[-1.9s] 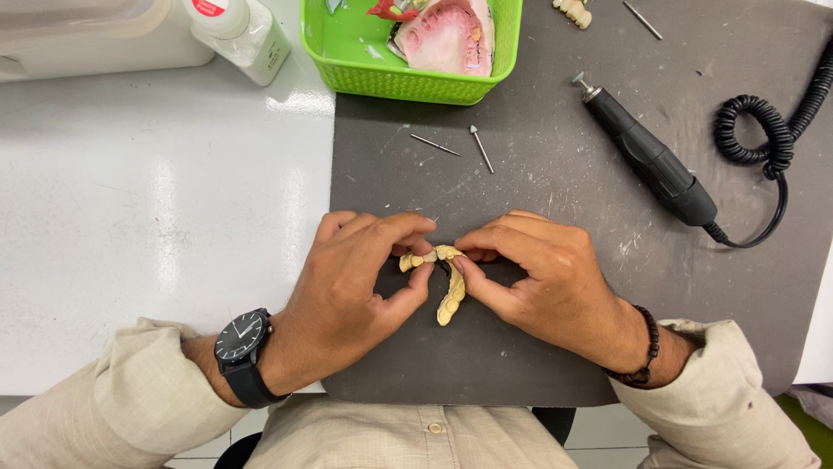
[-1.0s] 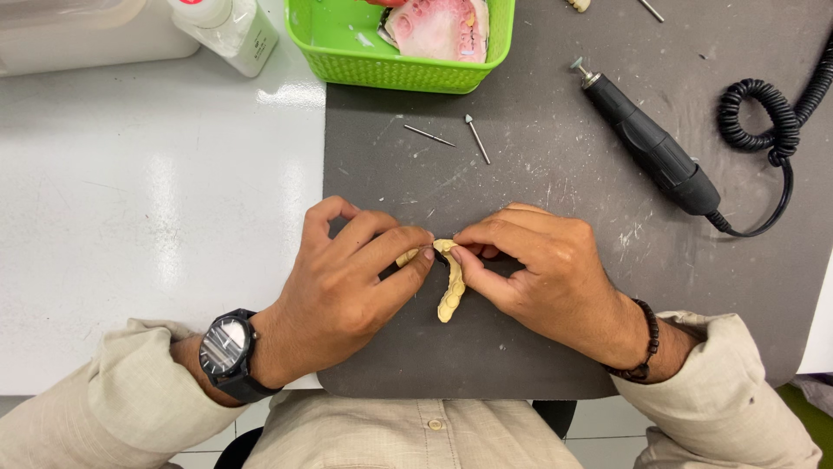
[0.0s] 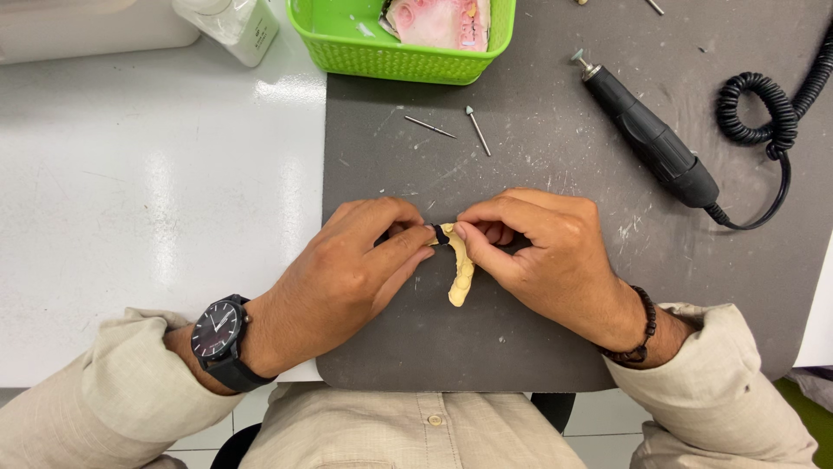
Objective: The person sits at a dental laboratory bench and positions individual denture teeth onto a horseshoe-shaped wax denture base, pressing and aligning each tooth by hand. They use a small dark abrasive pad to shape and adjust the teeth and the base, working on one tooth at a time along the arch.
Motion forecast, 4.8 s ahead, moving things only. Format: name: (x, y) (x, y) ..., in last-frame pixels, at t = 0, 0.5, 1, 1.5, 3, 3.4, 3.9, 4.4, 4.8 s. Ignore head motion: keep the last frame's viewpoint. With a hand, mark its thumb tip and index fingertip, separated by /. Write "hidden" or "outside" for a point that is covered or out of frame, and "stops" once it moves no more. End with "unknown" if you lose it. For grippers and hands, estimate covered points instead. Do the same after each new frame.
yellow horseshoe-shaped denture base: (459, 254) (458, 257) (449, 260) (450, 263) (474, 277) (469, 263) (437, 254) (450, 265) (461, 269)
small dark blue pad: (441, 234) (441, 246) (439, 252) (438, 254) (463, 251) (456, 239) (438, 277) (445, 263) (451, 253)
left hand: (424, 267)/(433, 237) (425, 271)/(429, 247) (426, 263)/(426, 242) (425, 268)/(424, 247) (435, 288)/(438, 239) (429, 268)/(428, 220) (420, 272)/(429, 228) (436, 310)/(438, 285) (425, 261)/(428, 229)
right hand: (459, 228)/(462, 218) (457, 239)/(462, 223) (452, 248)/(454, 233) (451, 250)/(454, 236) (484, 248)/(475, 247) (492, 236)/(469, 234) (461, 279)/(478, 243) (459, 296)/(480, 269) (483, 259)/(464, 229)

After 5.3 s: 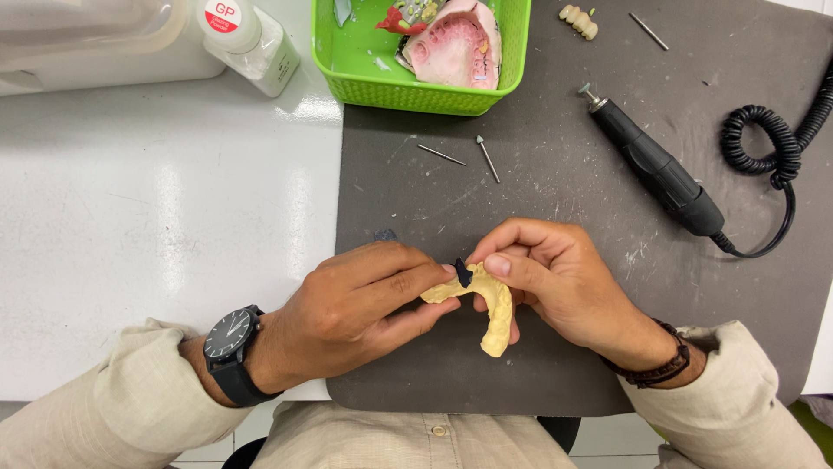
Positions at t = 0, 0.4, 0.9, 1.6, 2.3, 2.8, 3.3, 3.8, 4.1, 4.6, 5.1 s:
yellow horseshoe-shaped denture base: (482, 292) (480, 290) (456, 288) (456, 293) (454, 295) (452, 305) (461, 326) (472, 319) (477, 328) (476, 325) (482, 317)
left hand: (446, 311)/(450, 274) (438, 289)/(447, 261) (434, 289)/(438, 266) (431, 289)/(438, 269) (428, 288)/(435, 264) (431, 296)/(431, 276) (440, 327)/(442, 298) (455, 314)/(454, 289) (460, 318)/(458, 305) (451, 319)/(448, 305) (471, 310)/(460, 303)
right hand: (495, 258)/(475, 265) (491, 267)/(474, 261) (461, 281)/(464, 260) (454, 279)/(454, 262) (452, 279)/(451, 262) (453, 285)/(452, 269) (460, 310)/(463, 287) (475, 298)/(477, 280) (486, 305)/(490, 286) (482, 303)/(486, 283) (492, 289)/(495, 274)

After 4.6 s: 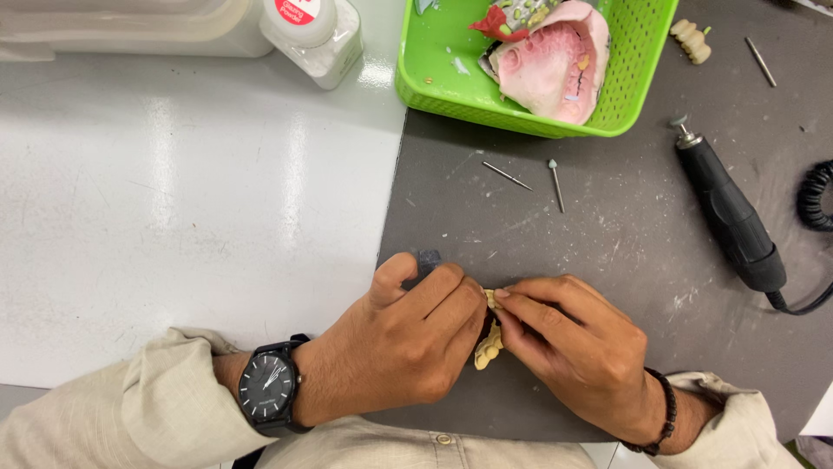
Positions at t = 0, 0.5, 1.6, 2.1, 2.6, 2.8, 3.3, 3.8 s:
yellow horseshoe-shaped denture base: (491, 330) (498, 323) (521, 323) (511, 318) (504, 298) (500, 288) (493, 320) (491, 332)
small dark blue pad: hidden hidden hidden (502, 317) (494, 296) (497, 276) hidden hidden
left hand: (467, 321)/(465, 306) (490, 317)/(480, 308) (475, 329)/(464, 313) (527, 365)/(489, 344) (491, 314)/(475, 313) (468, 288)/(472, 269) (468, 312)/(467, 300) (465, 331)/(476, 308)
right hand: (497, 306)/(506, 290) (509, 293)/(516, 281) (510, 321)/(528, 304) (509, 319)/(523, 300) (498, 299)/(514, 279) (507, 270)/(518, 257) (495, 300)/(491, 283) (488, 327)/(497, 310)

